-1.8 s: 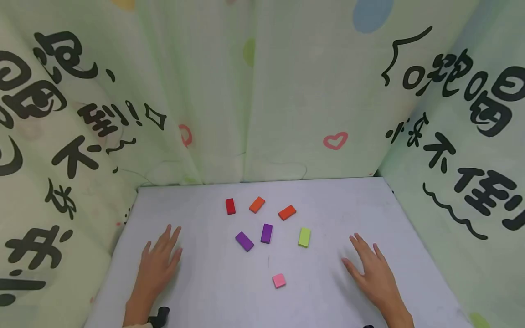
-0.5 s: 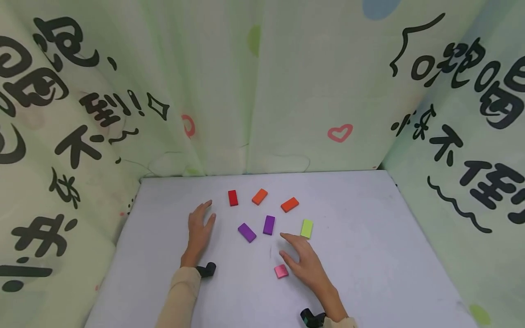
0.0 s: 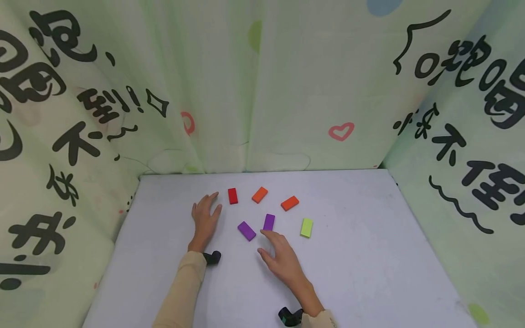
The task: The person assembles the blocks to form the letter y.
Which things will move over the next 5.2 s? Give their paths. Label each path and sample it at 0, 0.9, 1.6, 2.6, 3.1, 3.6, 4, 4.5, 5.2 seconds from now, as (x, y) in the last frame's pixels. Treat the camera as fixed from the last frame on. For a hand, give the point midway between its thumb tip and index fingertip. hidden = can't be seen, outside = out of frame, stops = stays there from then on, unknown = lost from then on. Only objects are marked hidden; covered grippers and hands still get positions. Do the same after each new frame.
purple rectangular block: (247, 231) (247, 231) (245, 227) (240, 218) (239, 213) stops
left hand: (227, 199) (237, 192) (236, 195) stops
right hand: (266, 239) (257, 231) (254, 228) (250, 218) (249, 213) (248, 210) (248, 210) (248, 211) (255, 212)

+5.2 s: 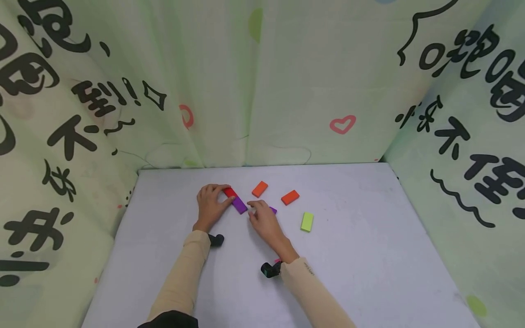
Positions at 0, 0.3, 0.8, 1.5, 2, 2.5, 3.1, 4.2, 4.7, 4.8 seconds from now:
orange rectangular block: (260, 190) (260, 190) (259, 189) (259, 189) (257, 193) (257, 199) (255, 203) stops
right hand: (255, 207) (262, 201) (268, 190) (267, 192) (266, 196) (265, 203) (263, 205) (266, 205) (273, 214) (273, 216)

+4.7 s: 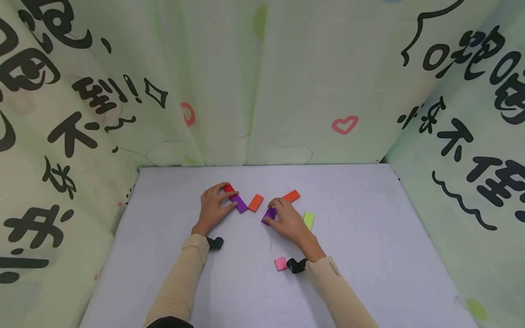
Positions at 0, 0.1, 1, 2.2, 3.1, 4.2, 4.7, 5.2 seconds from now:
purple rectangular block: (269, 215) (269, 215) (267, 211) (267, 199) (263, 188) stops
right hand: (273, 213) (274, 215) (273, 212) (274, 198) (270, 190) (266, 193) stops

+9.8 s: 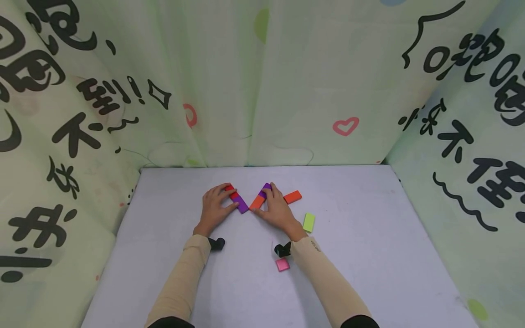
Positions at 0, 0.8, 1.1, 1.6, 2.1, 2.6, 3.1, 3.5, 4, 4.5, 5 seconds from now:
pink square block: (283, 264) (283, 264) (283, 264) (283, 264) (283, 264) (283, 264) (282, 264) (282, 262) (279, 256) (264, 247) (259, 238)
right hand: (265, 199) (269, 200) (272, 203) (276, 217) (285, 241) (293, 258) (292, 261) (292, 259) (288, 255) (274, 245) (269, 237)

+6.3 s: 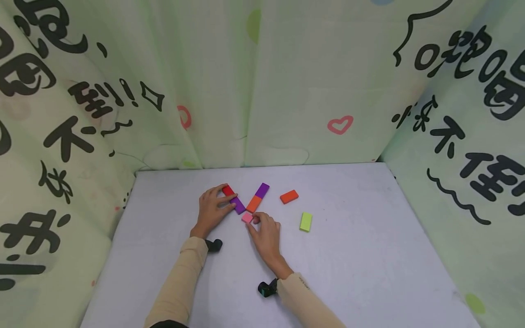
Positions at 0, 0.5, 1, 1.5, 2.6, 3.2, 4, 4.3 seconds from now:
right hand: (257, 218) (257, 218) (257, 217) (257, 216) (258, 215) (275, 207) (292, 199) (294, 197)

